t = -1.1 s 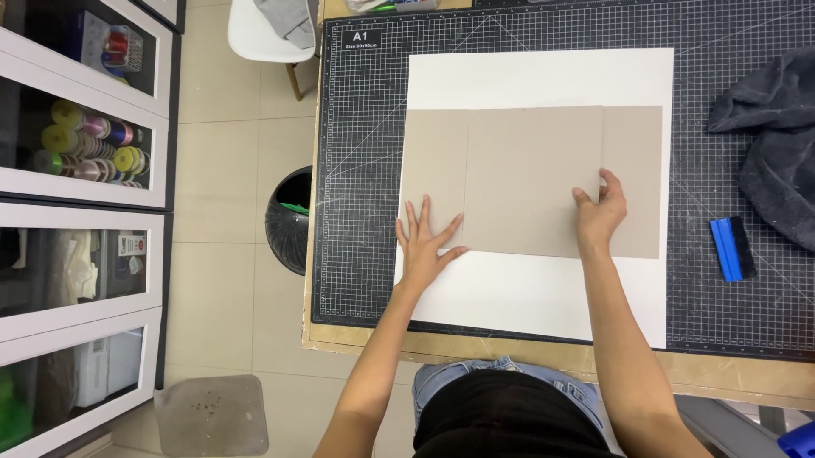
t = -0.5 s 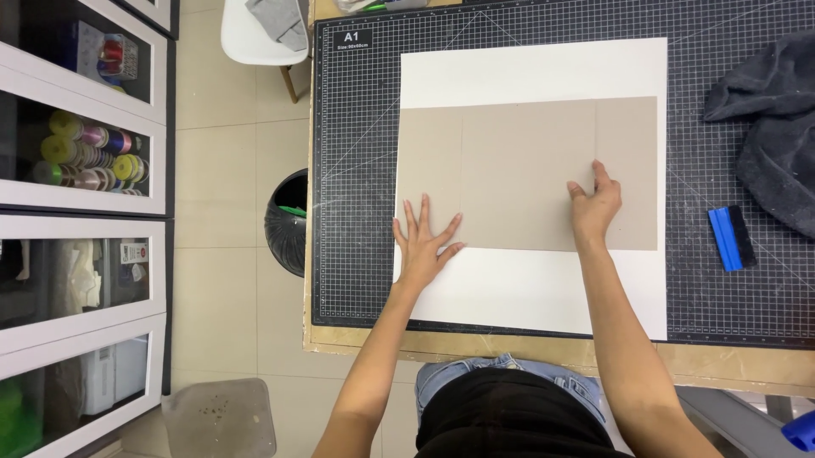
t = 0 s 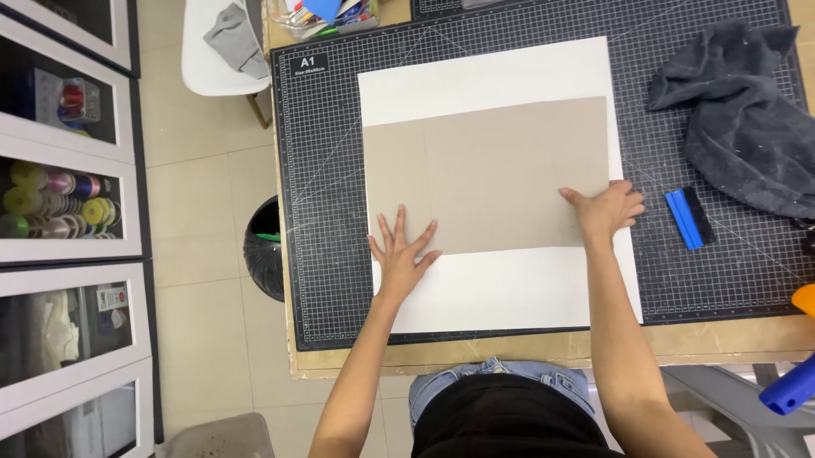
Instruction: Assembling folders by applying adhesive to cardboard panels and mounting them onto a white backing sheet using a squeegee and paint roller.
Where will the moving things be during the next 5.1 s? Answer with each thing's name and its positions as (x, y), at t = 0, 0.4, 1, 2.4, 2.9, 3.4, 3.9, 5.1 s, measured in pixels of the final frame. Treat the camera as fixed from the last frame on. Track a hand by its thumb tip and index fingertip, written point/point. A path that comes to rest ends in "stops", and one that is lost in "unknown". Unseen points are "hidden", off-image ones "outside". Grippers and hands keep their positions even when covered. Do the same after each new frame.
narrow grey cardboard panel: (582, 170) (613, 163) (501, 295) (502, 288) stops
left hand: (441, 253)/(438, 224) (442, 252)/(439, 223) (440, 252)/(438, 227) (440, 259)/(417, 221) (435, 259)/(428, 232) (434, 260)/(426, 234) (434, 257)/(428, 233) (438, 259)/(405, 225)
right hand: (566, 193)/(613, 187) (601, 170)/(647, 156) (499, 325)/(488, 282) (501, 321)/(490, 280) (499, 309)/(490, 273) (477, 172)/(486, 138) (439, 157)/(444, 120) (547, 260)/(555, 233)

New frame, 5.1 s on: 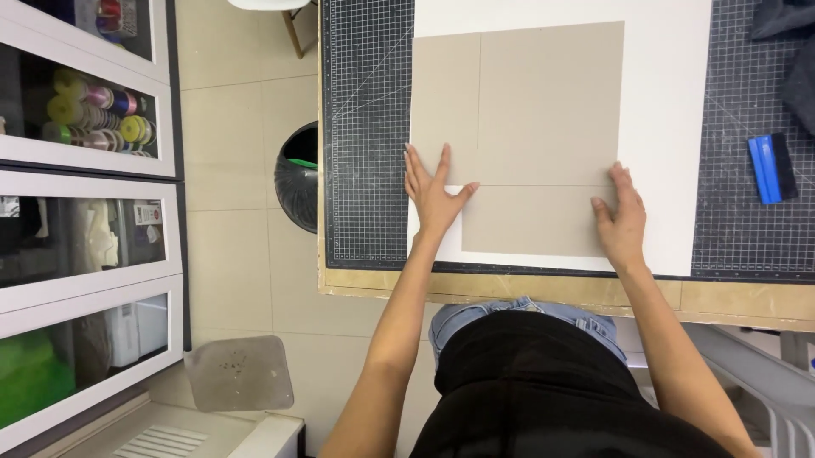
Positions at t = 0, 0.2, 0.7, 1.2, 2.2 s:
left hand: (479, 185)/(449, 146) (480, 185)/(449, 146) (479, 187)/(449, 148) (478, 189)/(448, 154) (470, 178)/(437, 157)
right hand: (598, 199)/(612, 169) (598, 200)/(611, 170) (590, 205)/(603, 177) (593, 207)/(602, 184) (598, 209)/(601, 185)

